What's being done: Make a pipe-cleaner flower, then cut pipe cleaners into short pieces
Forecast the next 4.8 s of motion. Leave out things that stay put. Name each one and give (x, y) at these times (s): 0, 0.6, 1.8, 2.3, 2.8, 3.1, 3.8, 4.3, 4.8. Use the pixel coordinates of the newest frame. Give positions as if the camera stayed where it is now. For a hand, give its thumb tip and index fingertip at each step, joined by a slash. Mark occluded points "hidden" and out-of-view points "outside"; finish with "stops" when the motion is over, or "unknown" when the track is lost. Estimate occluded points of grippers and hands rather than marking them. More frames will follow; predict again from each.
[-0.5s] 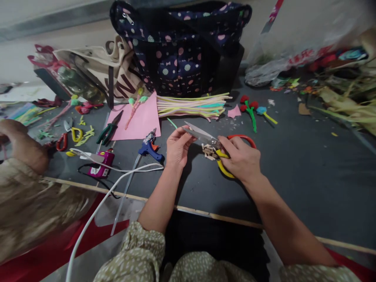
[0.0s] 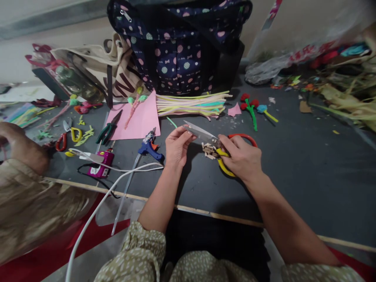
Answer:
large scissors with red and yellow handles: (218, 143) (218, 143) (218, 143) (223, 136) (219, 139) (223, 137) (231, 133) stops
short beige pipe-cleaner piece: (190, 130) (190, 132) (192, 133) (191, 129) (192, 129) (192, 128) (195, 138) (197, 142) hidden
left hand: (193, 132)/(187, 128) (193, 132)/(187, 129) (195, 133)/(189, 132) (193, 130)/(189, 126) (195, 131)/(190, 128) (195, 130)/(191, 127) (195, 140)/(197, 138) (192, 137)/(193, 135) (200, 146)/(204, 147)
right hand: (226, 147)/(219, 137) (227, 147)/(219, 140) (226, 148)/(219, 142) (232, 145)/(226, 134) (228, 147)/(221, 137) (230, 146)/(224, 136) (234, 145)/(230, 136) stops

